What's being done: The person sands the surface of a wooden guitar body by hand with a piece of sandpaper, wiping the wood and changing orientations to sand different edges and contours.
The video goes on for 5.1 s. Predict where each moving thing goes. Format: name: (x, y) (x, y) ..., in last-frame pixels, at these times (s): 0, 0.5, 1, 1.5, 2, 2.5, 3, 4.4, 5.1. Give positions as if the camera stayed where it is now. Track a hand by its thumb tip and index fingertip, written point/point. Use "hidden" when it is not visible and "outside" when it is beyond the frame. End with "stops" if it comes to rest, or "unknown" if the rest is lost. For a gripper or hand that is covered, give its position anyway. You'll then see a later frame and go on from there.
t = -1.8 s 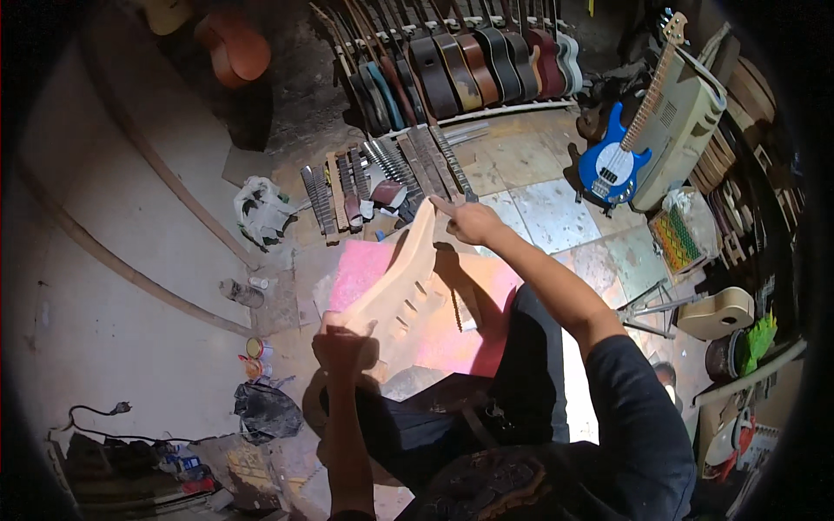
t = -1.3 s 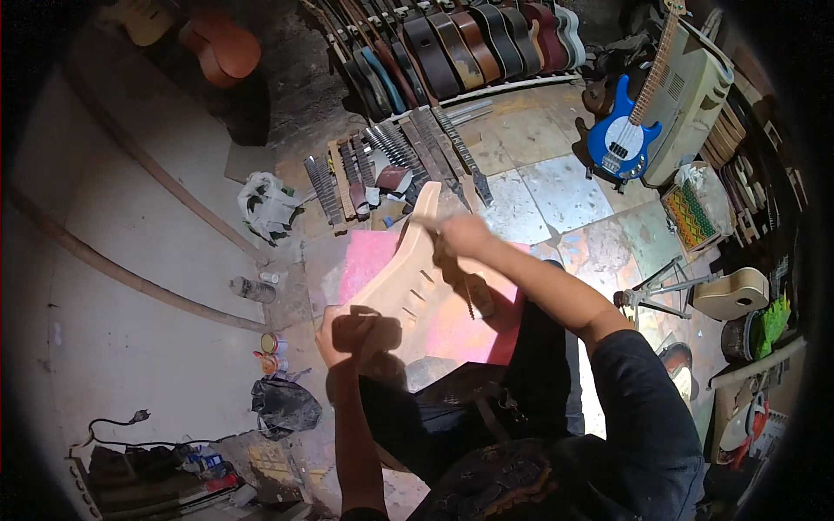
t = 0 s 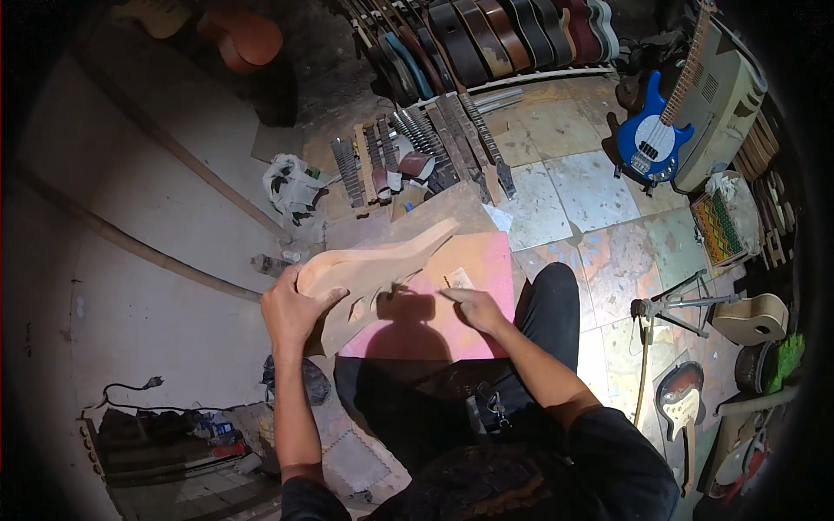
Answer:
unfinished wooden guitar body: (367, 276) (400, 277) (390, 288) (403, 289) (409, 290) (403, 279) (402, 275) (389, 267) (393, 276)
piece of sandpaper: (447, 294) (459, 289) (414, 260) (433, 264) (433, 265) (443, 247) (438, 244) (424, 240) (416, 240)
left hand: (340, 292)/(307, 273) (382, 288)/(364, 259) (408, 301)/(385, 289) (410, 294)/(390, 276) (419, 301)/(396, 280) (408, 288)/(383, 267) (404, 283)/(380, 260) (391, 269)/(369, 254) (408, 285)/(371, 255)
right hand: (462, 302)/(446, 291) (474, 301)/(461, 281) (426, 289)/(409, 260) (438, 295)/(431, 255) (448, 295)/(427, 264) (438, 271)/(442, 245) (439, 264)/(440, 239) (426, 268)/(420, 235) (430, 262)/(410, 237)

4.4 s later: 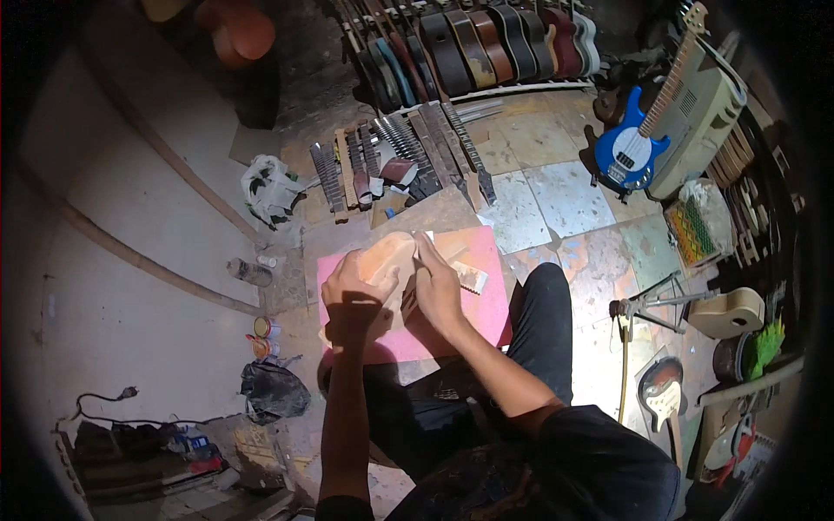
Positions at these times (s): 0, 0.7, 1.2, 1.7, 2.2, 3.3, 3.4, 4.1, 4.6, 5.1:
unfinished wooden guitar body: (390, 267) (396, 275) (401, 293) (408, 286) (417, 293) (422, 306) (426, 305) (409, 318) stops
piece of sandpaper: (424, 241) (421, 238) (416, 269) (445, 255) (452, 260) (451, 275) (451, 271) (468, 300) (461, 291) (440, 305)
left hand: (393, 269)/(369, 254) (411, 284)/(374, 254) (415, 290)/(383, 264) (419, 298)/(393, 275) (425, 306)/(402, 285) (434, 312)/(410, 293) (441, 314)/(418, 296) (461, 337)/(422, 312) (459, 335)/(424, 307) (446, 334)/(398, 319)
right hand: (425, 269)/(419, 235) (434, 261)/(414, 236) (440, 292)/(413, 268) (459, 279)/(439, 249) (465, 292)/(445, 262) (460, 311)/(440, 277) (462, 304)/(445, 271) (487, 330)/(459, 312) (488, 315)/(460, 294) (469, 333)/(434, 314)

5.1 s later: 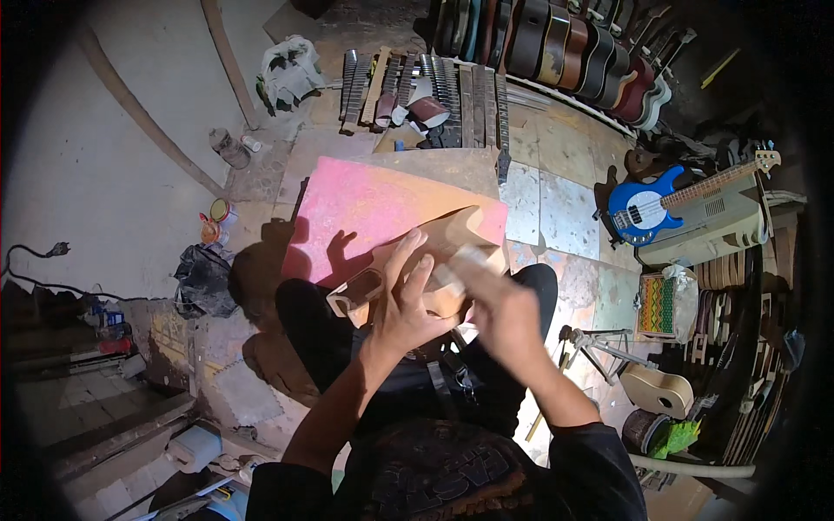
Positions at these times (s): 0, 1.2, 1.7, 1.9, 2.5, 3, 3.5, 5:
unfinished wooden guitar body: (430, 260) (433, 235) (441, 214) (445, 209) (435, 207) (425, 234) (421, 239) (453, 229)
piece of sandpaper: (467, 260) (474, 208) (497, 190) (477, 196) (445, 168) (458, 194) (457, 209) (482, 212)
small wooden sanding block: (479, 241) (479, 241) (479, 241) (479, 241) (465, 243) (491, 204) hidden hidden
left hand: (457, 293)/(434, 257) (444, 252)/(413, 180) (427, 234)/(416, 168) (452, 214)/(449, 163) (428, 167)/(412, 153) (434, 186)/(426, 172) (441, 183)/(423, 172) (456, 221)/(447, 205)
right hand: (482, 302)/(458, 267) (479, 240)/(473, 199) (507, 216)/(495, 191) (492, 214)/(480, 193) (455, 259)/(476, 248) (460, 221)/(477, 178) (485, 203)/(456, 185) (469, 234)/(488, 203)

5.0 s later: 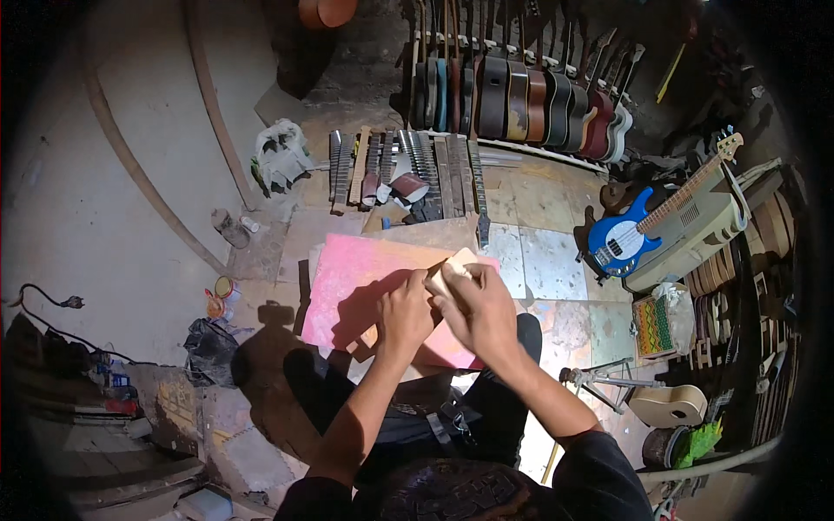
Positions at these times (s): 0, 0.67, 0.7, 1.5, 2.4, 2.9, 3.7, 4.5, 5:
unfinished wooden guitar body: (431, 294) (439, 282) (440, 282) (423, 278) (418, 271) (426, 276) (434, 282) (429, 284) (416, 292)
piece of sandpaper: (450, 276) (475, 253) (476, 253) (446, 266) (437, 265) (441, 280) (466, 247) (438, 280) (428, 265)
left hand: (433, 287)/(424, 275) (442, 288)/(424, 270) (443, 288)/(426, 270) (421, 289)/(407, 269) (416, 283)/(403, 259) (426, 296)/(409, 269) (433, 298)/(424, 272) (425, 294)/(411, 270) (416, 291)/(409, 276)
right hand: (442, 296)/(454, 268) (462, 273)/(467, 250) (470, 260)/(474, 240) (436, 291)/(450, 259) (427, 286)/(441, 260) (439, 282)/(450, 257) (459, 264)/(467, 238) (440, 288)/(439, 257) (428, 287)/(425, 248)

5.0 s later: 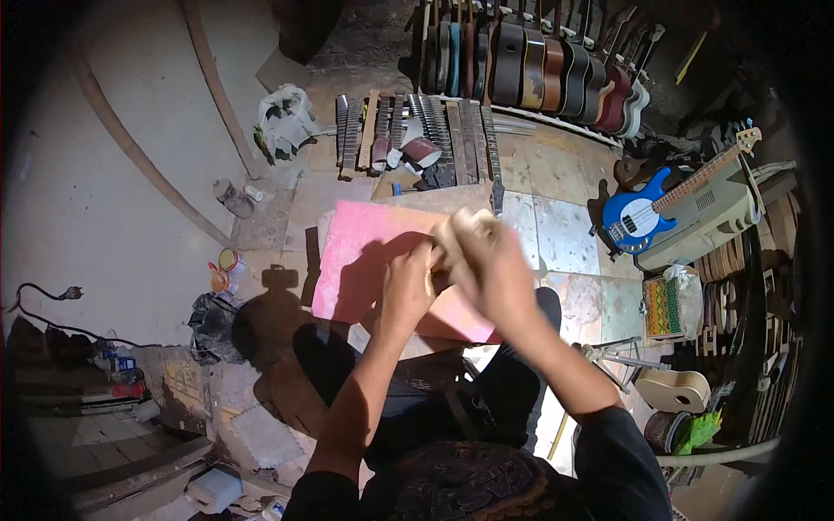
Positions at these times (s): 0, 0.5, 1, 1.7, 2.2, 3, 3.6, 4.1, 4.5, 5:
unfinished wooden guitar body: (442, 264) (461, 256) (448, 263) (454, 255) (440, 262) (435, 261) (458, 251) (451, 251) (435, 245) (435, 227)
piece of sandpaper: (459, 237) (492, 207) (460, 254) (491, 221) (468, 235) (455, 244) (502, 212) (493, 217) (477, 224) (427, 245)
left hand: (442, 263)/(434, 246) (473, 276)/(449, 243) (460, 272)/(444, 246) (463, 275)/(442, 245) (455, 272)/(434, 244) (452, 273)/(430, 245) (464, 278)/(443, 246) (443, 274)/(438, 246) (448, 270)/(426, 244) (418, 259)/(402, 240)
right hand: (458, 260)/(456, 218) (485, 236)/(486, 201) (464, 269)/(467, 231) (489, 235)/(495, 207) (469, 253)/(473, 224) (452, 261)/(454, 226) (492, 225)/(490, 201) (485, 230)/(493, 200) (467, 243)/(483, 209) (428, 272)/(438, 235)

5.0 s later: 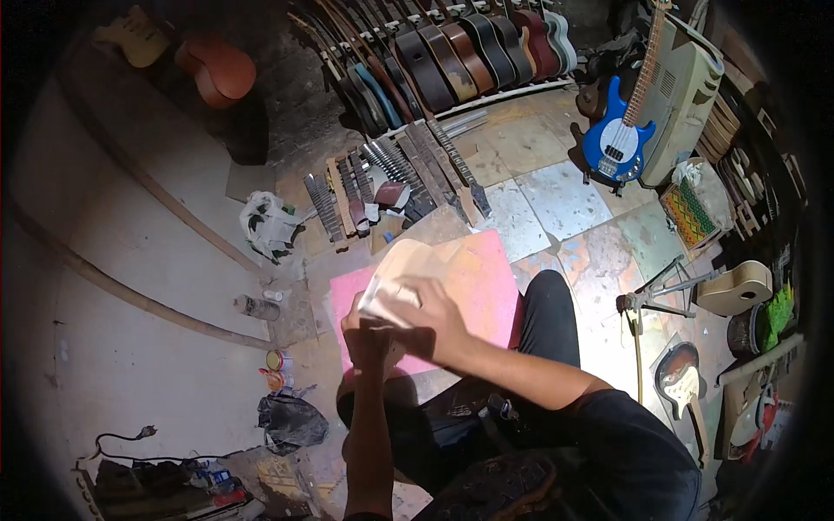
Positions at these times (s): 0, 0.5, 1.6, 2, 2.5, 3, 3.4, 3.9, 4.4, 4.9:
unfinished wooden guitar body: (399, 276) (398, 284) (405, 278) (421, 291) (437, 291) (433, 302) (431, 305) (429, 288) (412, 276) (414, 287)
piece of sandpaper: (387, 301) (426, 248) (393, 291) (423, 293) (448, 236) (443, 260) (436, 273) (490, 255) (490, 303) (476, 317)
small wooden sanding block: hidden hidden hidden hidden hidden hidden hidden hidden (505, 319) (481, 322)
left hand: (397, 309)/(375, 301) (404, 303)/(385, 299) (405, 308)/(395, 319) (433, 308)/(407, 296) (448, 307)/(417, 293) (436, 317)/(416, 294) (442, 317)/(413, 297) (435, 310)/(407, 295) (403, 301)/(379, 275) (397, 238)/(356, 248)
right hand: (400, 322)/(390, 289) (417, 260)/(426, 236) (402, 309)/(399, 273) (429, 310)/(418, 278) (451, 254)/(443, 229) (447, 270)/(441, 242) (446, 287)/(435, 256) (488, 250)/(485, 249) (494, 290)/(484, 292) (473, 312)/(470, 303)

